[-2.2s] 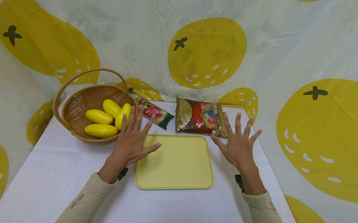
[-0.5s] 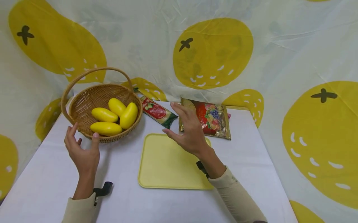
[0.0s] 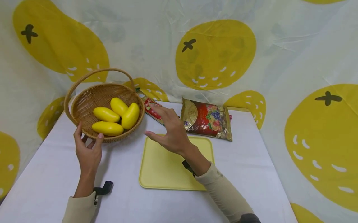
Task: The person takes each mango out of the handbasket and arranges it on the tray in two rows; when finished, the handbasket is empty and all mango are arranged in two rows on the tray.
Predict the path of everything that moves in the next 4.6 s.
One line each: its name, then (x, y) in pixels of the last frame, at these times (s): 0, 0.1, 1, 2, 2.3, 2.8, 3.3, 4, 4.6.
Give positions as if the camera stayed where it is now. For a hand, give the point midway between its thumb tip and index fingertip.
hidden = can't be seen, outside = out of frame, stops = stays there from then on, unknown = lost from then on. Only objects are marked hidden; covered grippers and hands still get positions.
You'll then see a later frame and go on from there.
yellow mango: (130, 116) (130, 116) (130, 116) (127, 121) (126, 120) (125, 117) (138, 117) (156, 135) (158, 142)
right hand: (150, 121) (146, 120) (127, 117) (127, 122) (125, 121) (125, 117) (139, 117) (156, 135) (157, 140)

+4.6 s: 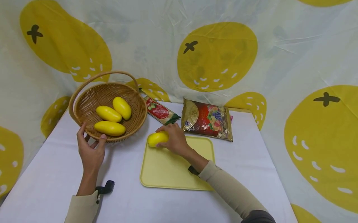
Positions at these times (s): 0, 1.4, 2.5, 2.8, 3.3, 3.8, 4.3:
right hand: (159, 139) (159, 139) (125, 110) (120, 105) (119, 101) (120, 105) (121, 105)

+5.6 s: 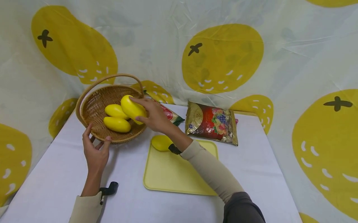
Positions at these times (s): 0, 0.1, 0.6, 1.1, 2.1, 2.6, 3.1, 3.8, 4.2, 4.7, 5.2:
yellow mango: (134, 109) (136, 110) (149, 119) (168, 130) (195, 144) (198, 146) stops
right hand: (135, 108) (137, 109) (152, 121) (172, 131) (200, 145) (203, 145) (201, 129) (168, 120) (146, 117) (125, 117) (116, 121)

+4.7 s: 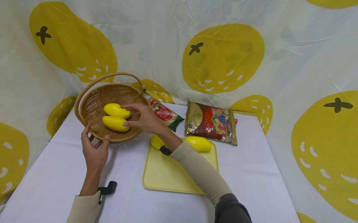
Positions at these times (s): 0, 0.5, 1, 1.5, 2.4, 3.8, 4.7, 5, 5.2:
yellow mango: (116, 124) (116, 124) (114, 124) (114, 125) (123, 119) (163, 157) (161, 165) (159, 166) (159, 167)
right hand: (124, 116) (115, 121) (115, 123) (114, 124) (124, 117) (164, 157) (162, 164) (158, 163) (153, 154)

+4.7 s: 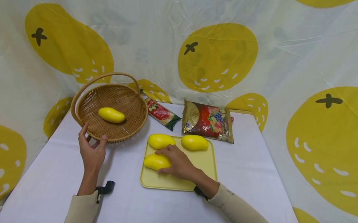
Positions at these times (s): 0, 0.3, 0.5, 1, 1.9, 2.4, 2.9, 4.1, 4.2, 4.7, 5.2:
yellow mango: (111, 115) (111, 115) (111, 115) (111, 115) (109, 113) (109, 113) (108, 115) (123, 121) (127, 123) (151, 133) (175, 144)
right hand: (159, 163) (155, 162) (150, 153) (129, 126) (111, 110) (112, 110) (112, 114) (128, 121) (133, 123) (156, 134) (181, 146)

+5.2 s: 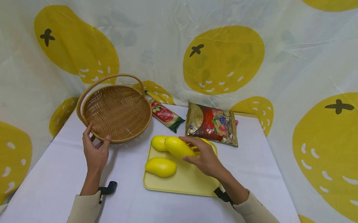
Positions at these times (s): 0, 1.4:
yellow mango: (180, 148) (195, 169)
right hand: (185, 149) (201, 168)

